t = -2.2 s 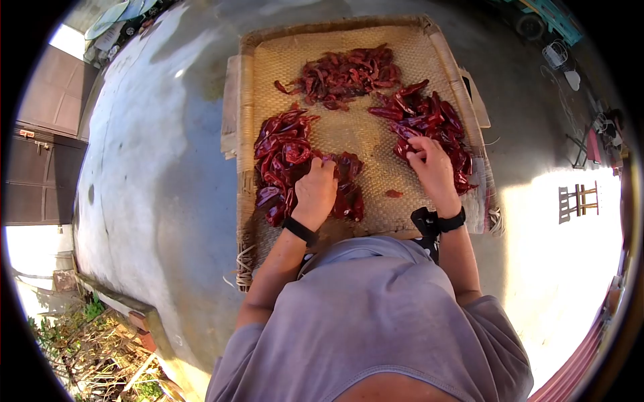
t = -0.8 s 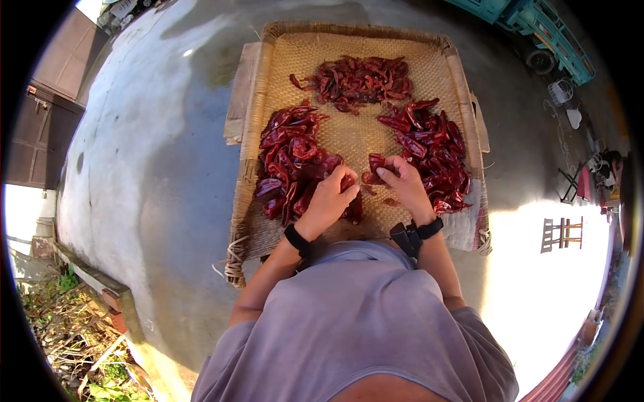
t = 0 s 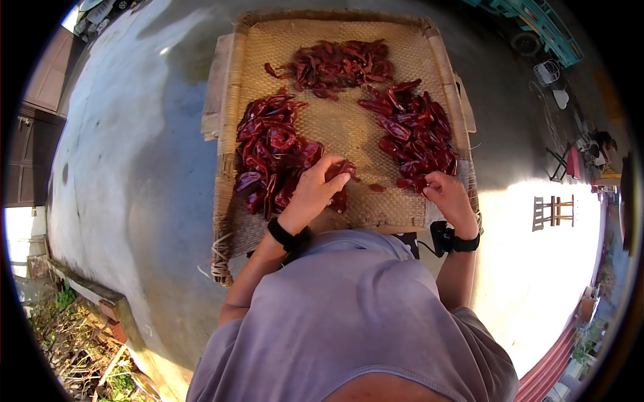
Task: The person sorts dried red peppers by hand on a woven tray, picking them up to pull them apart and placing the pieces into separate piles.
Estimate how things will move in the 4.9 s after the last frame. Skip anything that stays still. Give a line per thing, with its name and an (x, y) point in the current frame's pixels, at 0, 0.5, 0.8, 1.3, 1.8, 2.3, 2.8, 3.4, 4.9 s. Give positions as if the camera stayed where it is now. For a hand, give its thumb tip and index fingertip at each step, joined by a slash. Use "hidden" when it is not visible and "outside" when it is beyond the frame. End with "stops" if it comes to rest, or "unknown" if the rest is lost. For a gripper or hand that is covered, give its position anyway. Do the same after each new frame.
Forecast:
dried red pepper: (340, 171) (368, 182) (406, 168) hidden hidden hidden hidden hidden hidden
dried red pepper: hidden hidden hidden (341, 190) (372, 184) hidden hidden hidden hidden
dried red pepper: hidden hidden hidden hidden (323, 174) (352, 185) (402, 183) hidden hidden
left hand: (348, 177)/(344, 158) (365, 193)/(367, 173) (330, 188)/(340, 169) (319, 206)/(331, 191) (318, 169)/(324, 157) (349, 184)/(345, 177) (314, 193)/(314, 178) (306, 190)/(307, 172) (312, 178)/(314, 169)
right hand: (428, 188)/(429, 178) (379, 188)/(376, 171) (416, 172)/(416, 161) (360, 200)/(348, 189) (381, 190)/(378, 175) (359, 196)/(356, 174) (406, 193)/(410, 175) (390, 186)/(391, 176) (413, 160)/(411, 148)

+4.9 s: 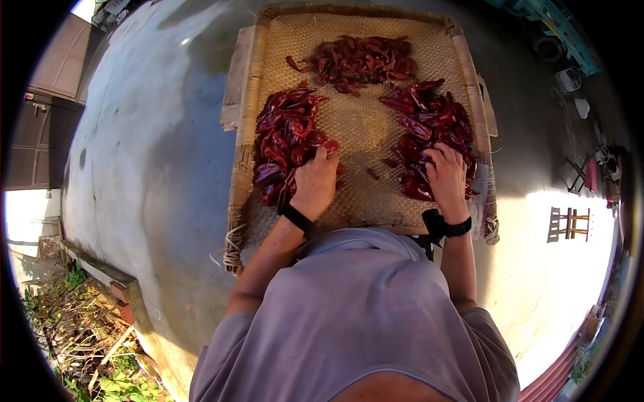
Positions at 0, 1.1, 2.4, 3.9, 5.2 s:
dried red pepper: hidden hidden (325, 190) (320, 188) (344, 183)
left hand: (330, 173)/(332, 165) (316, 202)/(319, 172) (321, 188)/(323, 169) (304, 192)/(310, 182) (339, 197)/(335, 177)
right hand: (433, 161)/(431, 149) (372, 180)/(363, 167) (403, 174)/(398, 160) (431, 134)/(434, 121) (350, 182)/(344, 163)

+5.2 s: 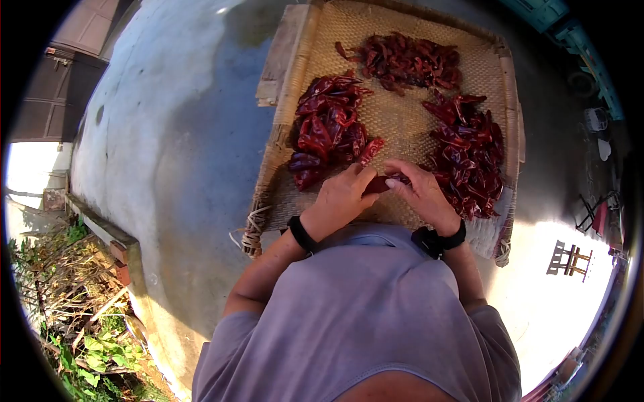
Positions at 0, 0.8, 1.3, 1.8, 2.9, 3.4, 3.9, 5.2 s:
dried red pepper: (382, 183) (449, 158) hidden hidden hidden hidden hidden hidden
long dried red pepper: (309, 177) (343, 185) (424, 152) (442, 137) hidden hidden hidden hidden
dried red pepper: hidden hidden hidden hidden (355, 185) (455, 155) hidden hidden
bright red dried pepper: (369, 152) (369, 152) (369, 152) (369, 152) (369, 152) (370, 153) (371, 172) hidden
left hand: (374, 195)/(374, 175) (322, 197)/(323, 181) (326, 185)/(325, 172) (307, 187)/(311, 173) (339, 188)/(339, 180) (358, 188)/(361, 172) (353, 192)/(359, 183) (364, 179)/(364, 164)
right hand: (390, 183)/(386, 163) (443, 157)/(446, 139) (434, 157)/(431, 142) (444, 145)/(444, 131) (400, 179)/(398, 154) (452, 161)/(458, 139) (385, 180)/(381, 165) (391, 172)/(387, 162)

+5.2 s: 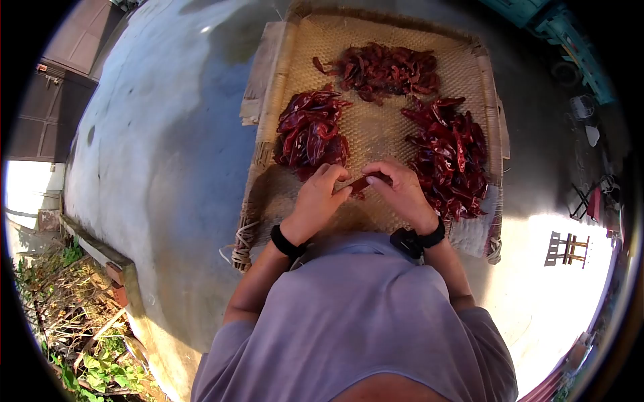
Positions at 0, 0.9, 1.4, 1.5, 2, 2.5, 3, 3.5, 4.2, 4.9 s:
dried red pepper: hidden hidden (354, 182) (355, 184) (400, 153) hidden hidden hidden hidden hidden
slender dried red pepper: hidden hidden hidden hidden hidden hidden hidden (359, 172) (434, 165) hidden
left hand: (345, 189)/(345, 175) (311, 166)/(306, 158) (338, 189)/(336, 175) (340, 188)/(338, 171) (304, 163)/(294, 137) (315, 167)/(310, 159) (323, 175)/(322, 163) (342, 187)/(345, 177) (301, 165)/(298, 150) (372, 186)/(378, 175)
right hand: (371, 180)/(366, 171) (371, 166)/(364, 148) (365, 185)/(358, 173) (371, 183)/(364, 172) (393, 159)/(393, 144) (359, 172)/(357, 157) (405, 157)/(410, 142) (373, 180)/(369, 165) (430, 169)/(435, 154) (390, 172)/(391, 152)

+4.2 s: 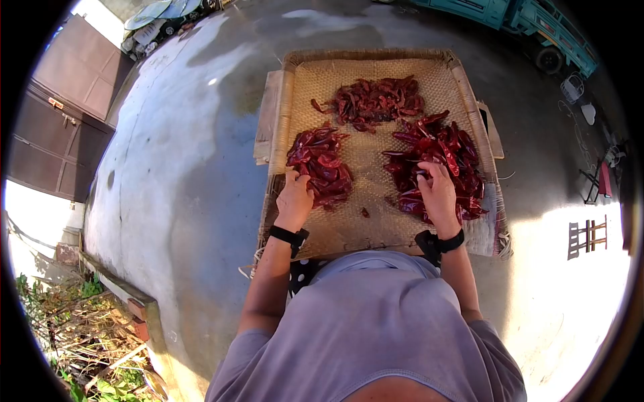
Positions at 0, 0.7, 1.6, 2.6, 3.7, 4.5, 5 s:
woven tray: (373, 155) (373, 155) (373, 155) (375, 152) (377, 150) (383, 161) (388, 157)
left hand: (309, 193)/(306, 181) (369, 198)/(373, 188) (353, 205)/(355, 200) (355, 205)/(356, 203) (342, 195)/(344, 196) (343, 196)/(341, 193) (345, 200)/(344, 195)
right hand: (420, 177)/(422, 163) (381, 183)/(380, 166) (503, 179)/(502, 189) (502, 185)/(498, 195) (504, 190)/(503, 201) (502, 198)/(502, 197) (503, 198)/(502, 196)

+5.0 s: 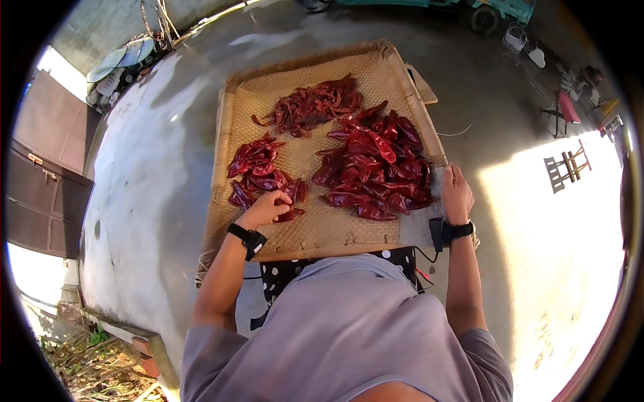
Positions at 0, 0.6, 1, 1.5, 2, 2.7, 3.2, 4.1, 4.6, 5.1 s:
woven tray: (322, 157) (321, 152) (321, 153) (319, 153) (322, 155) (323, 160) (326, 169) (329, 159) (315, 154) (315, 154)
left hand: (290, 207)/(289, 203) (292, 212)/(291, 207) (287, 209)/(289, 205) (274, 204)/(279, 204) (277, 205)/(282, 205) (278, 210)/(282, 205) (278, 208)/(281, 207) (269, 203)/(276, 196) (252, 303)/(267, 291) (248, 289)/(254, 278)
right hand: (450, 168)/(451, 166) (448, 167)/(448, 168) (449, 165)/(448, 167) (447, 174)/(449, 175) (450, 175)/(451, 176) (451, 169)/(452, 171) (452, 175)/(455, 175) (451, 175)/(457, 169) (326, 260)/(328, 255) (342, 272)/(339, 266)

